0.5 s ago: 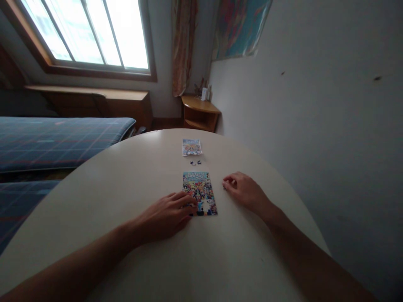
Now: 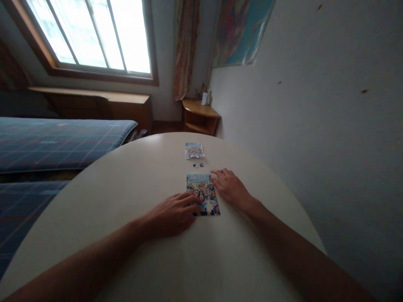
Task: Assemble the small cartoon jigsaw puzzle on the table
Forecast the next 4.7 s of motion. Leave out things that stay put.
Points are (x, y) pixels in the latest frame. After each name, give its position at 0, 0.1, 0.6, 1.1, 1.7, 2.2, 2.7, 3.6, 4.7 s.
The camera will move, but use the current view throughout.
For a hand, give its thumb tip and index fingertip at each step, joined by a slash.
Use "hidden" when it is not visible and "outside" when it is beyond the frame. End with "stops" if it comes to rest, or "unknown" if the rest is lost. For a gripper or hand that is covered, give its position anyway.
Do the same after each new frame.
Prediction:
dark blue jigsaw piece: (195, 165) (195, 165) (208, 178) (223, 192) (212, 188) (206, 199) (206, 201) (205, 203) (210, 204)
right hand: (212, 178)/(210, 172) (207, 175)/(203, 167) (213, 171)/(210, 170) (225, 189)/(223, 191) (215, 189)/(209, 189) (209, 201)/(205, 200) (207, 202)/(209, 204) (207, 202)/(209, 205) (211, 201)/(212, 200)

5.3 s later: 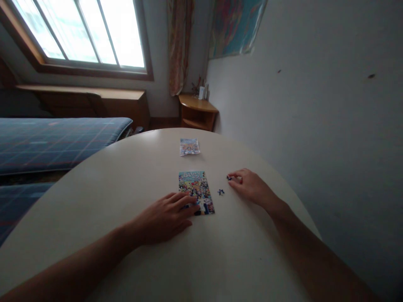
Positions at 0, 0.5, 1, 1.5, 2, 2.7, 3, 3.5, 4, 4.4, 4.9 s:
dark blue jigsaw piece: (229, 178) (229, 179) (212, 182) (194, 194) (193, 197) (191, 199) (190, 200) (190, 201) (190, 202) hidden hidden
left hand: (190, 222)/(200, 209) (190, 221)/(200, 210) (189, 213)/(198, 206) (188, 199)/(191, 193) (189, 201)/(191, 196) (184, 200)/(188, 200) (184, 201)/(188, 201) (185, 203)/(189, 203) (186, 204)/(187, 203) (186, 203)/(189, 205) (187, 212)/(192, 207)
right hand: (230, 181)/(228, 177) (230, 181)/(230, 179) (212, 181)/(208, 177) (196, 197)/(193, 192) (195, 199)/(193, 195) (197, 204)/(192, 194) (197, 209)/(191, 199) (197, 210)/(192, 201) (197, 210)/(190, 200) (196, 211)/(191, 206) (224, 193)/(222, 191)

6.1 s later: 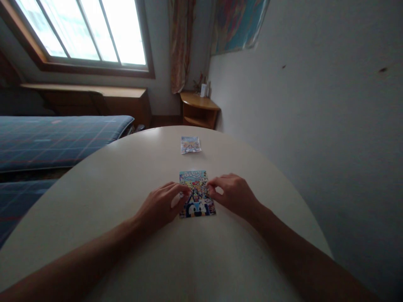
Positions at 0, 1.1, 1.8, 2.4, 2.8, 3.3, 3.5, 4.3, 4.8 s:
dark blue jigsaw piece: (208, 187) (194, 197) (195, 199) (194, 200) (196, 196) (198, 197) (195, 198) (194, 199) (201, 195)
left hand: (186, 197)/(189, 194) (191, 201)/(192, 195) (192, 200)/(192, 197) (191, 201)/(191, 200) (190, 203)/(194, 194) (191, 207)/(197, 199) (190, 201)/(195, 195) (191, 204)/(192, 198) (191, 209)/(197, 200)
right hand: (211, 187)/(208, 187) (197, 204)/(195, 192) (197, 206)/(200, 197) (196, 209)/(196, 194) (200, 201)/(199, 192) (204, 201)/(201, 193) (202, 201)/(195, 195) (198, 199)/(196, 197) (204, 195)/(201, 195)

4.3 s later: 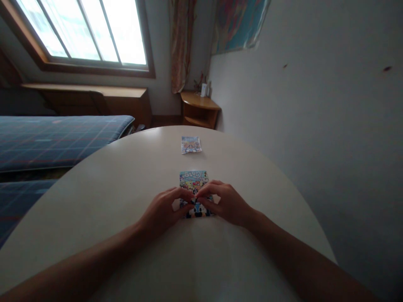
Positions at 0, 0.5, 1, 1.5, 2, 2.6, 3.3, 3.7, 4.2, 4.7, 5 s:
small cartoon jigsaw puzzle: (196, 193) (196, 193) (196, 193) (196, 193) (196, 193) (196, 193) (196, 193) (200, 200) (199, 205) stops
left hand: (191, 205)/(193, 198) (192, 210)/(198, 201) (192, 214)/(200, 205) (193, 214)/(200, 205) (192, 214)/(200, 204) (192, 214)/(199, 204) (192, 213)/(200, 205) (192, 211)/(197, 200) (194, 230)/(195, 190) (192, 225)/(195, 192) (192, 225)/(195, 192)
right hand: (199, 200)/(197, 198) (204, 196)/(202, 196) (204, 197)/(201, 198) (204, 199)/(201, 200) (203, 201)/(202, 200) (203, 202)/(203, 200) (201, 203)/(197, 189) (201, 220)/(199, 181) (204, 229)/(196, 184) stops

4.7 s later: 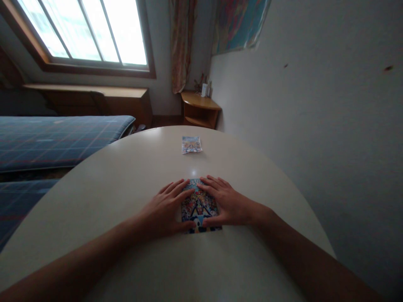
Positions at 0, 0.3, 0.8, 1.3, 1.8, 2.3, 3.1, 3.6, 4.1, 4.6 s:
left hand: (193, 224)/(195, 191) (193, 224)/(195, 191) (193, 225)/(196, 191) (193, 224)/(196, 191) (194, 222)/(196, 191) (191, 207)/(197, 190) (189, 216)/(194, 190) (190, 216)/(194, 190) (190, 215)/(194, 190) (179, 197)/(188, 182)
right hand: (203, 228)/(196, 185) (203, 227)/(197, 185) (200, 208)/(197, 183) (198, 208)/(195, 186) (197, 209)/(194, 186) (201, 235)/(194, 186) (205, 227)/(197, 184) (205, 227)/(198, 185) (205, 229)/(199, 185) (198, 229)/(187, 211)

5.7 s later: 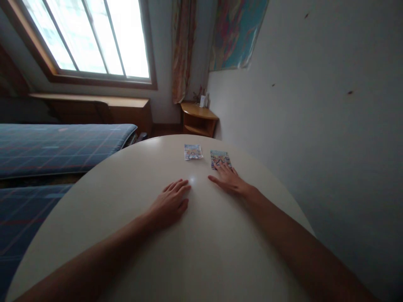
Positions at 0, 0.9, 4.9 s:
small cartoon jigsaw puzzle: (221, 162) (219, 154) (189, 206)
left hand: (186, 200)/(192, 188) (185, 200)/(191, 187) outside
right hand: (208, 177)/(215, 164) (212, 168)/(214, 157) (192, 219)/(187, 202)

